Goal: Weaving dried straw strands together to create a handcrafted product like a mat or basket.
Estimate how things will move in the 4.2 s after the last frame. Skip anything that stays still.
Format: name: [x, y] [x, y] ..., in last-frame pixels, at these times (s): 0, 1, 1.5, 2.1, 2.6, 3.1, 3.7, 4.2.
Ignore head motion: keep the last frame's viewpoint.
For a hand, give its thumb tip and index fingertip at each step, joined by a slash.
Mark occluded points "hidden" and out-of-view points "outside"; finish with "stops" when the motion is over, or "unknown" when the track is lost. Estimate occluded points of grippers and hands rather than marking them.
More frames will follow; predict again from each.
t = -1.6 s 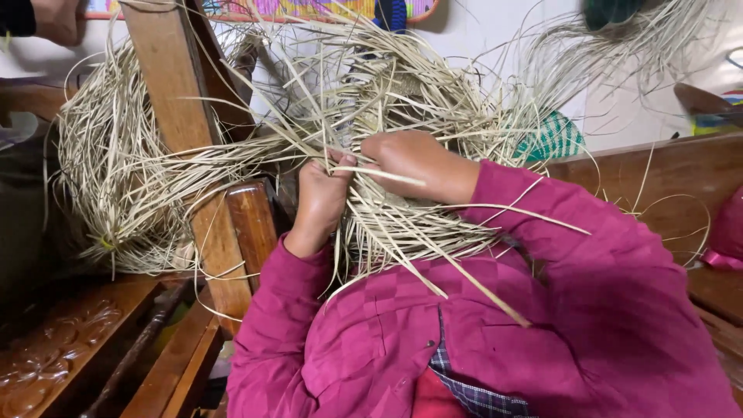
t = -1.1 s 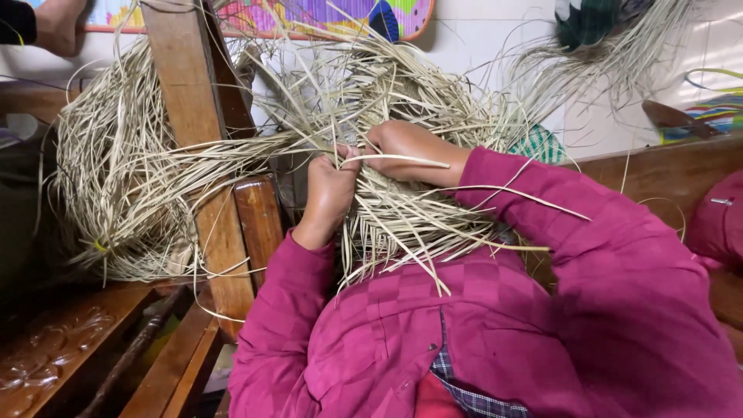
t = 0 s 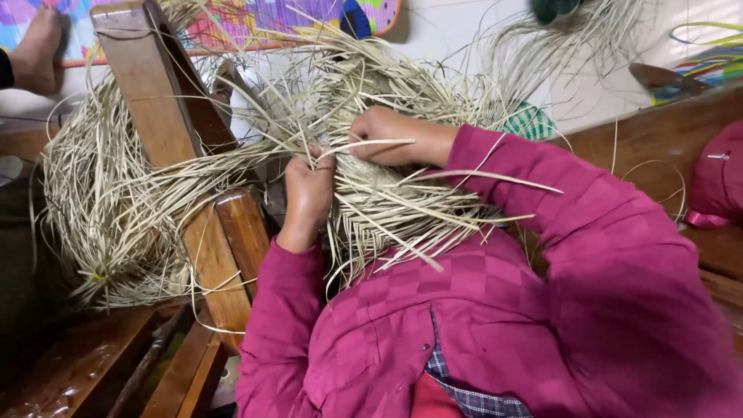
partly woven straw basket: [389, 157] [385, 147] [384, 142] [384, 142] [381, 146] stops
left hand: [331, 150]/[332, 157] [326, 147]/[326, 157] [324, 151]/[324, 160] [286, 120]/[286, 130] [333, 164]/[311, 158] [324, 155]/[313, 161] [288, 141]/[290, 153] [323, 152]/[320, 153]
right hand: [353, 148]/[364, 153] [344, 127]/[349, 132] [352, 143]/[361, 139] [361, 158]/[369, 159] [359, 167]/[367, 165] [380, 169]/[372, 162] [390, 222]/[372, 205] [387, 223]/[369, 205]

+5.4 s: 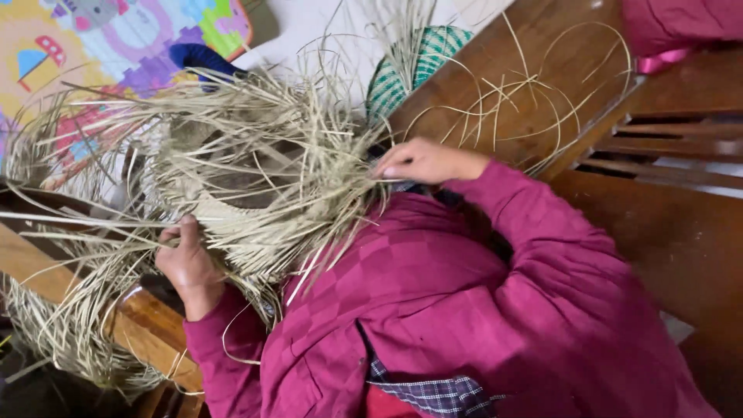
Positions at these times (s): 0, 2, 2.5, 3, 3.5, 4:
partly woven straw basket: [261, 180] [245, 177] stops
right hand: [389, 178]/[383, 178] [533, 98]/[534, 97] [532, 107]/[526, 104] [478, 97]/[477, 90] [470, 113]/[467, 109] [458, 123]/[458, 115]

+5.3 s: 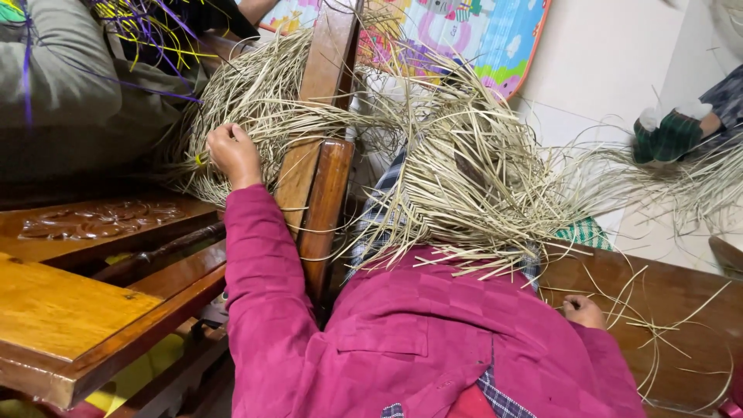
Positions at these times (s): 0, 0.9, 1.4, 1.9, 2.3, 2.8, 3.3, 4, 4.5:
single straw strand: hidden hidden hidden hidden hidden hidden hidden [567, 228] [461, 206]
left hand: [239, 129]/[238, 129] [254, 106]/[254, 101] [247, 118]/[249, 103] [214, 76]/[214, 67] [257, 89]/[256, 85] [260, 91]/[260, 90] [243, 91]/[239, 89] [271, 84]/[276, 82] [457, 204]/[448, 209]
right hand: [559, 304]/[563, 298] [555, 296]/[554, 293] [549, 292]/[552, 287] [552, 298]/[554, 292] [553, 299]/[555, 293] [544, 287]/[546, 283] [537, 280]/[537, 277] [588, 214]/[586, 207] [473, 213]/[461, 202]

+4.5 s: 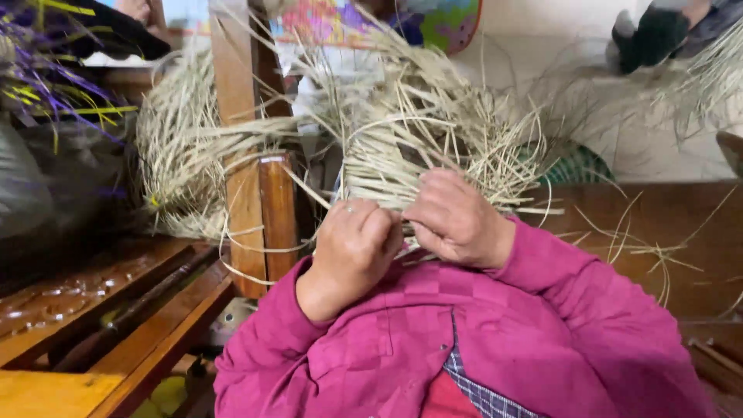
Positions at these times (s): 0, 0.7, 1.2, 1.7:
single straw strand: [401, 216] [454, 207] [318, 219] hidden
left hand: [397, 214]/[387, 222] [273, 248]/[286, 262] [147, 258]/[161, 277] [377, 191]/[375, 204]
right hand: [412, 224]/[400, 211] [707, 162]/[696, 160] [740, 144]/[723, 135] [435, 178]/[415, 176]

